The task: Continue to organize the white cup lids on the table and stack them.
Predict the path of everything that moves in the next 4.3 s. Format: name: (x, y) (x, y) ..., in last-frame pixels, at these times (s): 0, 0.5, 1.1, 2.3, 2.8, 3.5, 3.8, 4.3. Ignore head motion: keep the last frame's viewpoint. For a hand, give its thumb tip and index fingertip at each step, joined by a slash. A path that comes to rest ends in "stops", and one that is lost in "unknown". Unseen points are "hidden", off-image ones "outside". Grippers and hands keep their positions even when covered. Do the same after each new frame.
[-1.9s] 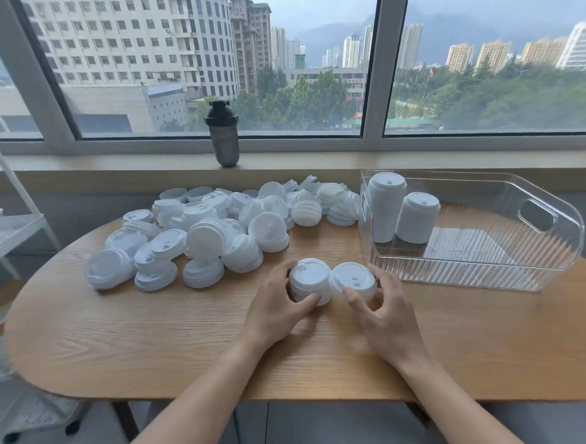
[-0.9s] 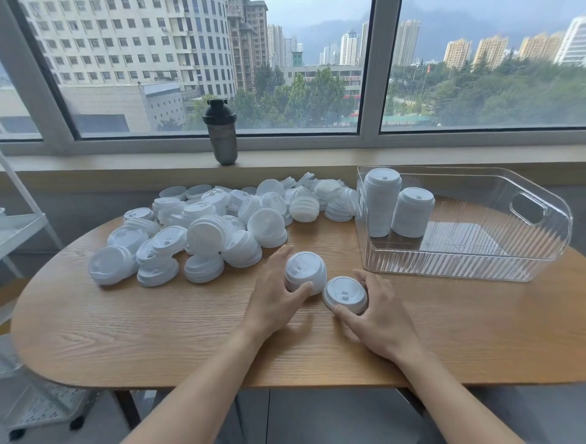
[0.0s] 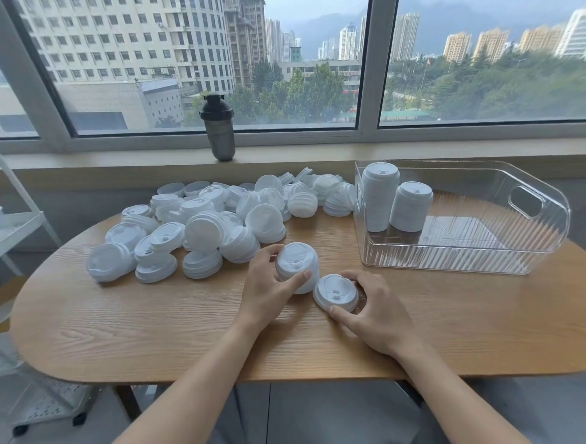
stack of white cup lids: (335, 293) (334, 294) (336, 292) (339, 309) (345, 313) (364, 321) (360, 315) (359, 311)
stack of white cup lids: (298, 266) (300, 268) (295, 266) (303, 282) (314, 284) (302, 269) stops
thin stack of white cup lids: hidden hidden hidden (305, 282) (318, 286) (362, 307) (326, 296) (326, 296)
left hand: (311, 273)/(287, 250) (315, 276)/(288, 251) (309, 274)/(284, 244) (318, 293)/(293, 259) (330, 298)/(304, 259) (367, 321)/(348, 273) (374, 326)/(355, 277) (354, 317)/(343, 275)
right hand: (329, 308)/(339, 275) (328, 310)/(340, 274) (330, 307)/(341, 273) (331, 328)/(341, 287) (343, 331)/(357, 283) (360, 335)/(359, 282) (383, 314)/(373, 286) (358, 322)/(365, 293)

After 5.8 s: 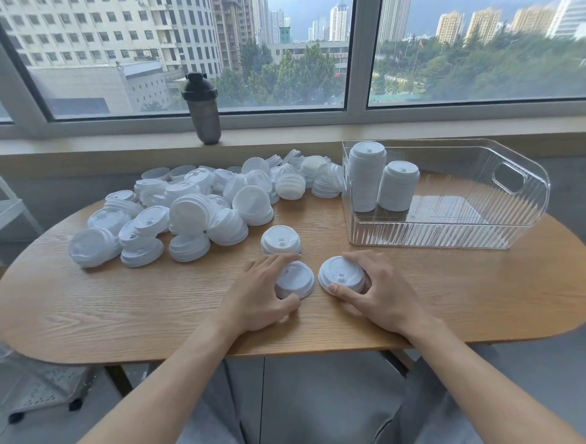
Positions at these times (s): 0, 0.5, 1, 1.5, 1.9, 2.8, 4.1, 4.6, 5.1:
stack of white cup lids: (342, 276) (341, 276) (344, 278) (338, 279) (333, 282) (331, 280) (311, 261) (314, 263) (310, 261)
stack of white cup lids: (280, 242) (280, 242) (280, 242) (280, 242) (280, 242) (280, 242) (275, 229) (275, 224) (275, 224)
thin stack of white cup lids: (295, 280) (297, 276) (299, 274) (294, 269) (304, 261) (335, 274) hidden hidden hidden
left hand: (296, 296)/(300, 255) (293, 292)/(295, 253) (296, 286)/(291, 250) (298, 285)/(285, 251) (307, 277)/(292, 245) (329, 296)/(326, 259) (286, 246)/(264, 218) (301, 252)/(283, 224) (319, 271)/(299, 243)
right hand: (332, 285)/(343, 253) (331, 285)/(343, 250) (338, 289)/(347, 256) (341, 290)/(346, 261) (334, 295)/(340, 263) (343, 277)/(339, 262) (309, 276)/(317, 234) (311, 280)/(323, 239) (326, 257)/(322, 239)

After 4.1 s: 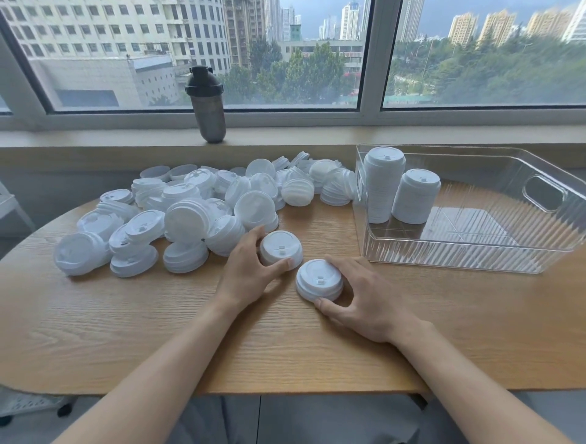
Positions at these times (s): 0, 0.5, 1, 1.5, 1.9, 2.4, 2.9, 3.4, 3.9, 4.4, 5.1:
stack of white cup lids: (281, 250) (282, 254) (282, 254) (282, 254) (282, 254) (285, 250) (287, 253) (290, 253) (287, 261) stops
left hand: (292, 261)/(268, 228) (309, 272)/(289, 237) (329, 294)/(307, 258) (328, 294)/(309, 259) (309, 267)/(299, 251) (295, 258)/(272, 229) (298, 267)/(274, 237) (300, 263)/(276, 236) (326, 278)/(306, 243) (338, 297)/(318, 256) (299, 260)/(296, 246)
right hand: (317, 299)/(326, 249) (319, 303)/(333, 256) (337, 277)/(332, 256) (331, 278)/(329, 258) (331, 277)/(332, 254) (319, 296)/(331, 255) (319, 296)/(331, 256) (320, 297)/(332, 256) (341, 269)/(340, 246) (337, 272)/(332, 252) (333, 277)/(336, 251)

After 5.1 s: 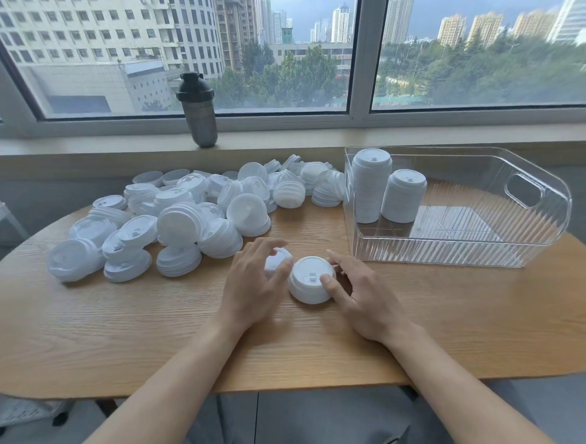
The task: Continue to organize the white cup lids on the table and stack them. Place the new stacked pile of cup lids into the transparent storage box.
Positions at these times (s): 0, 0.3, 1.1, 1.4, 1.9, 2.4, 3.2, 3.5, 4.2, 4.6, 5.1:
stack of white cup lids: (311, 280) (312, 279) (318, 275) (316, 277) (318, 276) (318, 276) (318, 283) (314, 277) (318, 280) (341, 275) (416, 183)
stack of white cup lids: (277, 261) (276, 262) (277, 264) (278, 263) (276, 267) (276, 267) (307, 263) (316, 271) hidden hidden hidden
left hand: (290, 260)/(287, 247) (285, 272)/(273, 244) (285, 274)/(273, 247) (284, 274)/(276, 245) (294, 280)/(272, 246) (291, 276)/(266, 241) (314, 278)/(294, 248) (326, 289)/(307, 253) (311, 280)/(309, 258) (313, 258)/(314, 253) (332, 236)/(331, 216)
right hand: (323, 276)/(326, 251) (312, 298)/(324, 252) (313, 293)/(330, 252) (313, 296)/(327, 254) (315, 294)/(329, 254) (313, 294)/(329, 254) (321, 283)/(331, 248) (331, 270)/(324, 255) (311, 298)/(324, 257) (332, 301)/(349, 252) (404, 205)/(427, 164)

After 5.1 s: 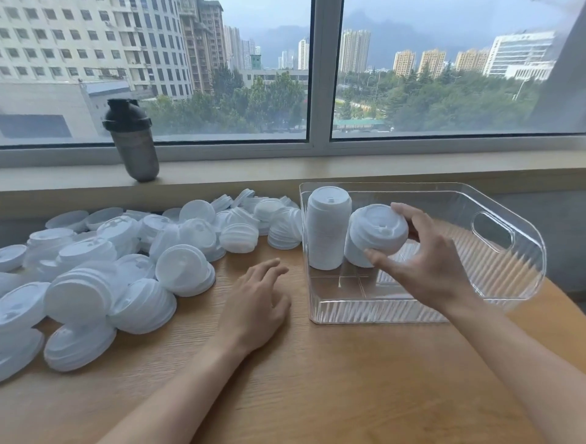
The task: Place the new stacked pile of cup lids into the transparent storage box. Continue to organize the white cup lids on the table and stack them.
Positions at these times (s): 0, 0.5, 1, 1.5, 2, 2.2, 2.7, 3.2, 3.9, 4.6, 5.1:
stack of white cup lids: (377, 231) (372, 215) stops
stack of white cup lids: (81, 295) (81, 295) (81, 295) (81, 295) (81, 295) (81, 295) (99, 330) (138, 335) (223, 343) (242, 352) (240, 362)
tall stack of white cup lids: (144, 307) (144, 307) (144, 307) (144, 307) (144, 307) (144, 307) (140, 305) (177, 309) (246, 328) stops
short stack of white cup lids: (80, 345) (80, 345) (80, 345) (80, 345) (80, 345) (80, 345) (64, 345) (107, 365) (189, 331) stops
left hand: (286, 292)/(286, 266) (292, 276)/(292, 253) (291, 281)/(292, 259) (265, 329)/(268, 312) (129, 381)/(139, 361) (67, 385)/(71, 361) (84, 357)/(62, 316) (132, 367)/(115, 321) (230, 371)/(205, 314) (245, 399)/(222, 325) (245, 402)/(226, 327)
right hand: (366, 258)/(388, 209) (364, 229)/(381, 195) (362, 236)/(393, 193) (356, 302)/(357, 279) (201, 403)/(204, 364) (156, 381)/(178, 331) (106, 346)/(159, 288) (158, 335)/(193, 287) (239, 387)/(248, 336) (264, 352)/(266, 327) (267, 371)/(260, 347)

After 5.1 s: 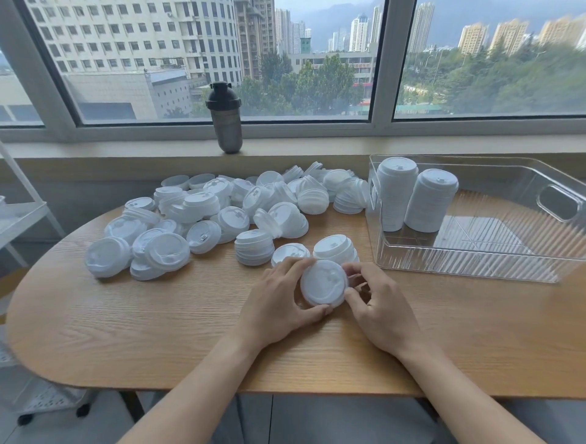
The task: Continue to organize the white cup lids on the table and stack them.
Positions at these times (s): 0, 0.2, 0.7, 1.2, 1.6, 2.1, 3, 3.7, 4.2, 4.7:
stack of white cup lids: (324, 283) (317, 291) (322, 291) (319, 285) (319, 284) (342, 290) (342, 295) (334, 293) (334, 295) (305, 286)
thin stack of white cup lids: hidden hidden hidden hidden (320, 279) (295, 283) (290, 280) (332, 285) hidden hidden
left hand: (330, 308)/(314, 256) (323, 301)/(313, 247) (336, 309)/(316, 258) (328, 298)/(315, 260) (321, 297)/(311, 261) (300, 299)/(290, 261) (298, 300)/(284, 262) (343, 308)/(323, 267) (350, 315)/(333, 270) (318, 306)/(302, 262)
right hand: (346, 290)/(340, 272) (341, 302)/(340, 281) (356, 292)/(345, 274) (328, 308)/(334, 270) (320, 308)/(331, 265) (337, 308)/(353, 269) (339, 312)/(347, 264) (362, 292)/(352, 268) (351, 291)/(344, 281) (339, 275)/(347, 246)

